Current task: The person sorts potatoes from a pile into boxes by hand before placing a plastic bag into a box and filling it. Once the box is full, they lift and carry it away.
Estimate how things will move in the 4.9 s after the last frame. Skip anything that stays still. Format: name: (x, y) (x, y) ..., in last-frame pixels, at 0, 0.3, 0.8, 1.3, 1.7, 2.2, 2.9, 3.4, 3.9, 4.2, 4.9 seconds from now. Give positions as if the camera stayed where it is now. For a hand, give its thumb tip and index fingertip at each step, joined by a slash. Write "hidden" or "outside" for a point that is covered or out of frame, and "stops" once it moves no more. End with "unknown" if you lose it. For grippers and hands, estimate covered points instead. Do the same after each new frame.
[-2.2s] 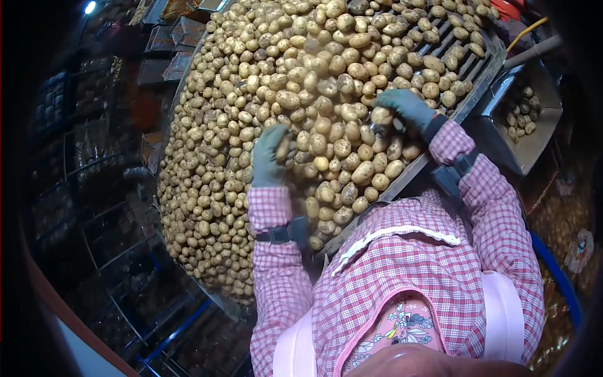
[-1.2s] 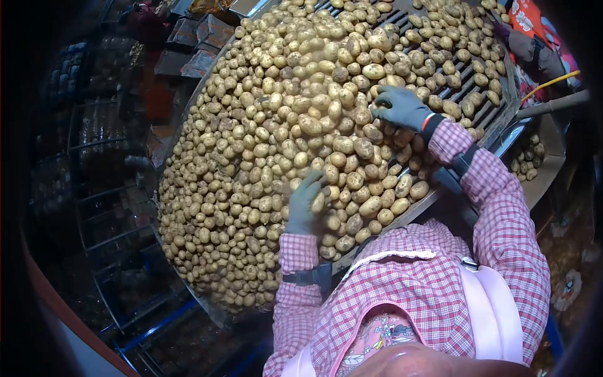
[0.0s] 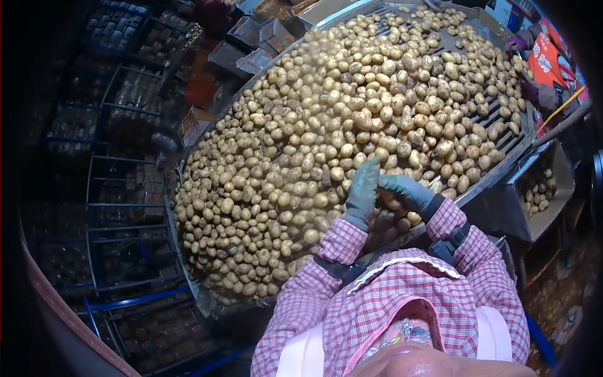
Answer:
oval yellow potato: (376, 191) (386, 198) (482, 218) (533, 226) hidden hidden hidden hidden hidden hidden hidden
brownish potato: (388, 198) (397, 222) (475, 240) hidden hidden hidden hidden hidden hidden hidden hidden
oblong tan potato: hidden hidden hidden hidden hidden hidden (462, 192) (453, 234) (513, 221) hidden hidden
round yellow potato: hidden hidden hidden hidden hidden hidden hidden (412, 211) (516, 193) hidden hidden
left hand: (374, 168)/(378, 158) (379, 177)/(395, 173) (349, 175)/(368, 177) (322, 176)/(334, 178) (341, 191)/(340, 184) (323, 195)/(317, 185) (417, 222)/(421, 212) (413, 217)/(411, 205) (430, 198)/(430, 191) (435, 142)/(434, 131) (415, 101)/(411, 98)
right hand: (379, 182)/(374, 192) (388, 204)/(377, 206) (483, 220)/(476, 213) (543, 217)/(540, 218) (475, 175)/(470, 171) (404, 210)/(402, 194) (464, 179)/(451, 181) (450, 215)/(442, 213) (518, 198)/(514, 188) (530, 162)/(530, 152) (488, 122)/(477, 116)

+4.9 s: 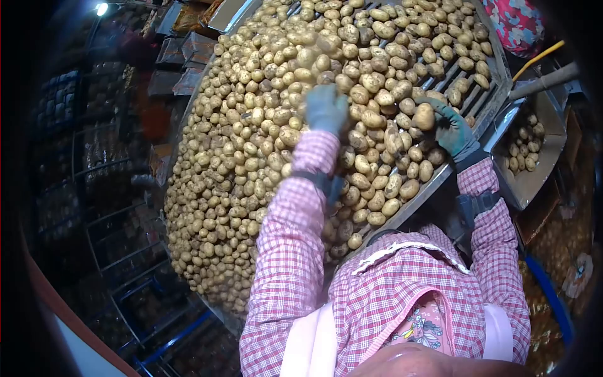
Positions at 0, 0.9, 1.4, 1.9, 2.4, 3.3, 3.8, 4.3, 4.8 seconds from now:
oblong tan potato: (424, 117) (371, 124) (531, 154) hidden hidden hidden hidden hidden hidden
pale yellow potato: hidden (343, 106) (524, 132) hidden hidden hidden hidden hidden hidden
round yellow potato: hidden hidden hidden (312, 56) (317, 56) (283, 141) (294, 179) (306, 219) (319, 259)
dirt-speckled oval potato: hidden hidden hidden hidden hidden hidden (337, 151) (332, 213) (326, 250)
left hand: (342, 94)/(338, 90) (333, 94)/(348, 96) (329, 77)/(323, 73) (311, 61)/(304, 51) (323, 60)/(314, 49) (282, 127)/(285, 117) (340, 151)/(346, 137) (337, 221)/(330, 196) (299, 234)/(317, 224)
right hand: (440, 102)/(423, 95) (353, 105)/(343, 107) (531, 127)/(531, 118) (358, 38)/(355, 39) (345, 23)/(345, 23) (330, 75)/(336, 70) (351, 144)/(342, 136) (343, 201)/(334, 195) (330, 256)/(323, 231)

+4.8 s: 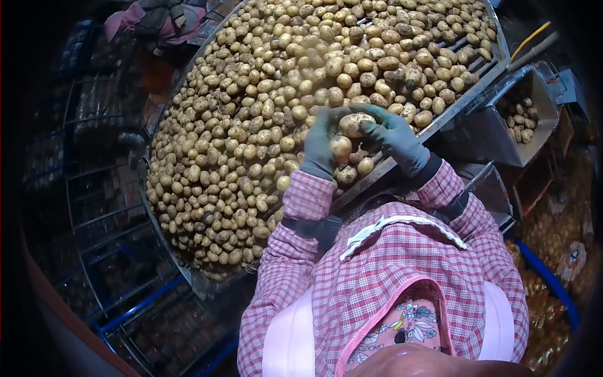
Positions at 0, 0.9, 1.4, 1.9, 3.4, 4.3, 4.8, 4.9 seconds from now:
round yellow potato: (340, 148) (519, 133) hidden hidden hidden hidden hidden hidden
dirt-speckled oval potato: (356, 124) (523, 107) hidden hidden hidden hidden hidden hidden
large yellow potato: hidden hidden (326, 61) (281, 142) (370, 121) (530, 195) hidden hidden
left hand: (326, 109)/(344, 107) (349, 76)/(348, 72) (314, 55)/(323, 49) (273, 127)/(283, 121) (271, 81)/(262, 79) (351, 112)/(357, 110) (300, 133)/(295, 124) (299, 144)/(291, 133)
right hand: (364, 123)/(353, 109) (525, 105)/(523, 95) (406, 50)/(400, 48) (332, 57)/(332, 52) (360, 101)/(349, 105) (546, 184)/(543, 177) (446, 104)/(442, 97) (428, 97)/(425, 91)

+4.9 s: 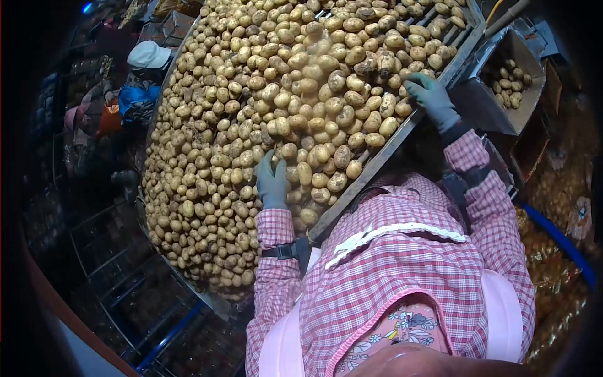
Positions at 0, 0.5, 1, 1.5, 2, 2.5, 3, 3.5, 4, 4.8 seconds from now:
oval tan potato: hidden hidden hidden hidden hidden (353, 106) (341, 162) (329, 186) (327, 191) (456, 142)
round yellow potato: hidden hidden hidden hidden hidden hidden hidden hidden (280, 198) (448, 112)
left hand: (281, 162)/(270, 152) (326, 89)/(296, 71) (259, 153)/(253, 147) (303, 169)/(293, 160) (277, 162)/(260, 153) (267, 184)/(250, 185) (250, 248)/(235, 251) (241, 195)/(236, 190) (295, 209)/(280, 200) (310, 158)/(312, 143)
right hand: (406, 86)/(402, 79) (357, 39)/(352, 28) (406, 111)/(401, 96) (400, 110)/(401, 99) (397, 118)/(398, 102) (367, 89)/(346, 94) (333, 152)/(319, 151) (313, 175)/(305, 180) (309, 171)/(305, 185) (462, 111)/(442, 110)

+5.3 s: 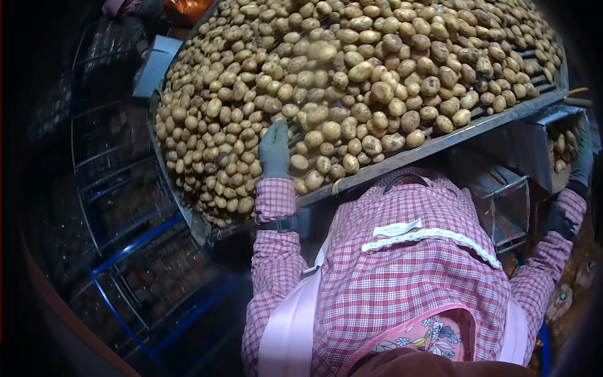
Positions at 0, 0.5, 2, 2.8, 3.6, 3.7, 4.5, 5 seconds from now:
golden potato: hidden (331, 131) (425, 147) hidden hidden hidden hidden hidden
left hand: (283, 126)/(284, 120) (340, 138)/(327, 119) (393, 112)/(402, 105) (400, 92)/(402, 84) (286, 99)/(280, 90) (248, 95)/(236, 90) (221, 71)/(201, 69) (281, 32)/(274, 29)
right hand: (571, 125)/(572, 112) (373, 117)/(368, 124) (413, 122)/(399, 107) (584, 171)/(583, 162) (344, 110)/(340, 111) (346, 113)/(342, 114) (355, 114)/(351, 116) (379, 110)/(372, 111)

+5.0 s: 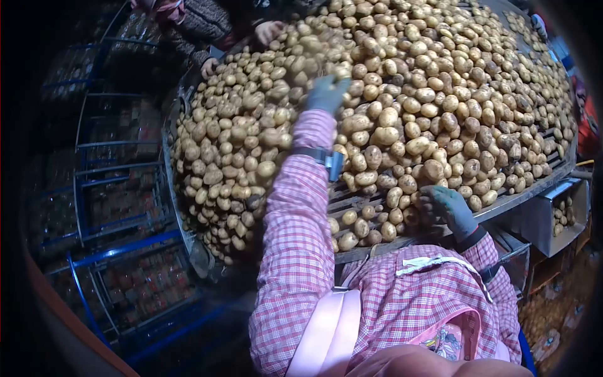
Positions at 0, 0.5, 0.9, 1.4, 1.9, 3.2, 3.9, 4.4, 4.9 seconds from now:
oval tan potato: hidden hidden hidden hidden hidden (423, 207) (481, 237) (527, 266) hidden
round tan potato: hidden hidden hidden hidden hidden hidden (476, 212) (539, 252) hidden
left hand: (349, 83)/(339, 75) (356, 87)/(351, 78) (397, 51)/(385, 37) (480, 172)/(481, 155) (359, 133)/(359, 123) (336, 164)/(328, 151) (447, 189)/(453, 180) (482, 179)/(484, 178) (399, 196)/(401, 187)
right hand: (434, 191)/(424, 188) (414, 183)/(405, 183) (475, 191)/(462, 189) (531, 208)/(526, 205) (546, 257)/(544, 248) (417, 191)/(409, 194) (487, 208)/(468, 211) (546, 256)/(532, 244) (557, 211)/(550, 195)

